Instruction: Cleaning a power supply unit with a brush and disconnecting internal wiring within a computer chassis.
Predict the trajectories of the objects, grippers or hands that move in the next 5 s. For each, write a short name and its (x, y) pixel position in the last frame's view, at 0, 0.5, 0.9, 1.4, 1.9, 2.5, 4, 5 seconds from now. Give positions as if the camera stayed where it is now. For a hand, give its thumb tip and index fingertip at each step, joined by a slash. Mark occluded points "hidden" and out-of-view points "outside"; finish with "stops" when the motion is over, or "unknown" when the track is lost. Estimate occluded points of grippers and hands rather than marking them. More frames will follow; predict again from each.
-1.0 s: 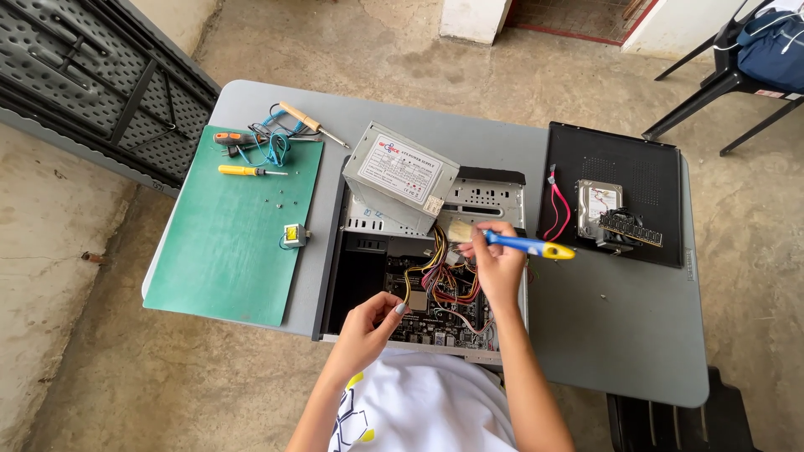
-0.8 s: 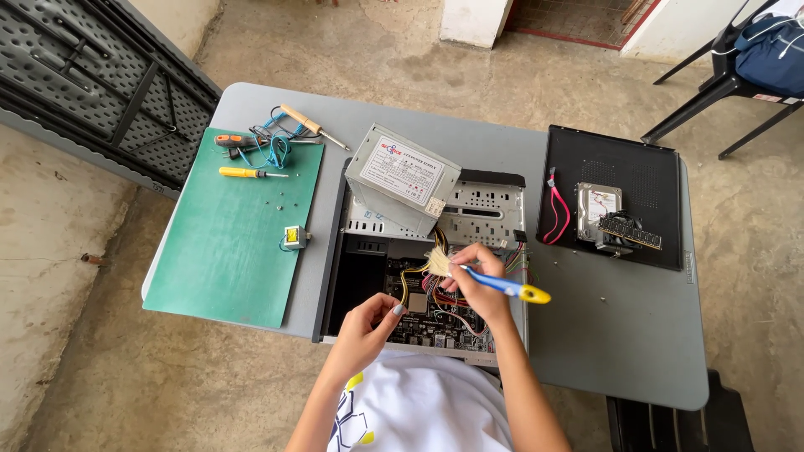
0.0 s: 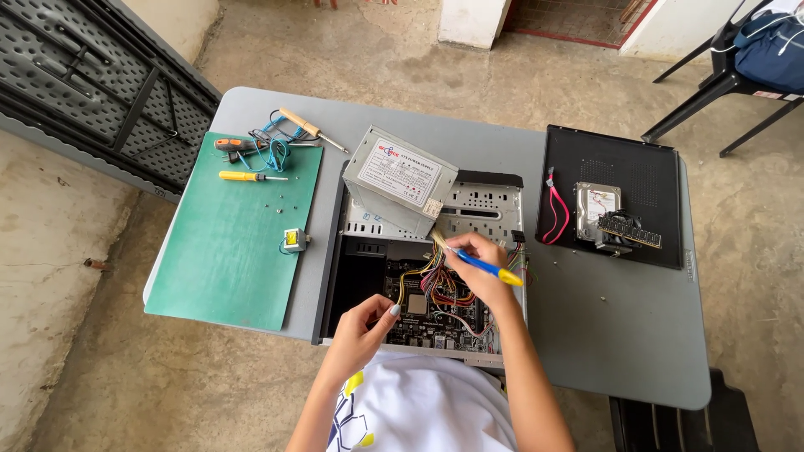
blue and yellow paintbrush: (475, 261) (487, 254) (484, 261) (487, 269) (497, 279) (438, 285) (507, 242) (485, 245)
yellow and black power cable: (407, 275) (406, 275) (406, 274) (405, 275) (397, 266) stops
left hand: (397, 307)/(394, 323) (396, 309)/(396, 323) (396, 307)/(397, 323) (392, 303)/(387, 324) (381, 291)/(392, 300) (397, 294)/(386, 280) (449, 306)/(439, 306) (450, 307)/(444, 303)
right hand: (446, 253)/(447, 248) (455, 242)/(461, 237) (453, 248)/(458, 244) (451, 268)/(451, 272) (465, 277)/(460, 276) (424, 295)/(436, 305) (481, 240)/(478, 236) (463, 251)/(458, 258)

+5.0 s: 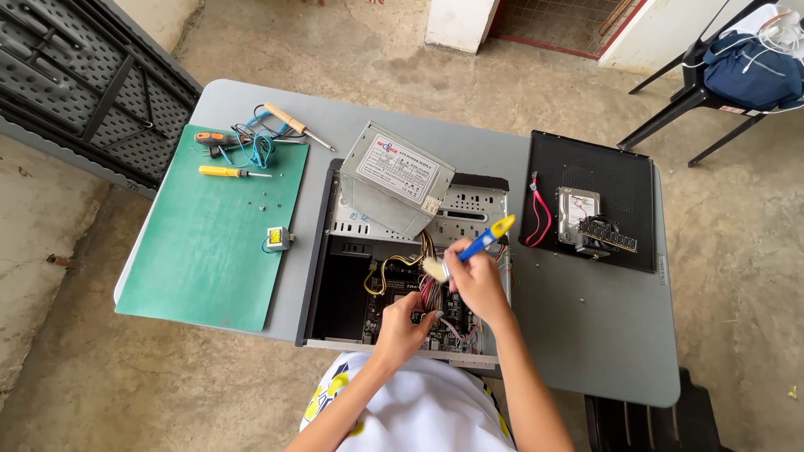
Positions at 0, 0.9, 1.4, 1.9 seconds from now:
blue and yellow paintbrush: (470, 249) (468, 231) (483, 235) (498, 252)
right hand: (449, 254)/(444, 261) (446, 240)/(443, 247) (462, 244)/(459, 256) (469, 247)/(465, 249)

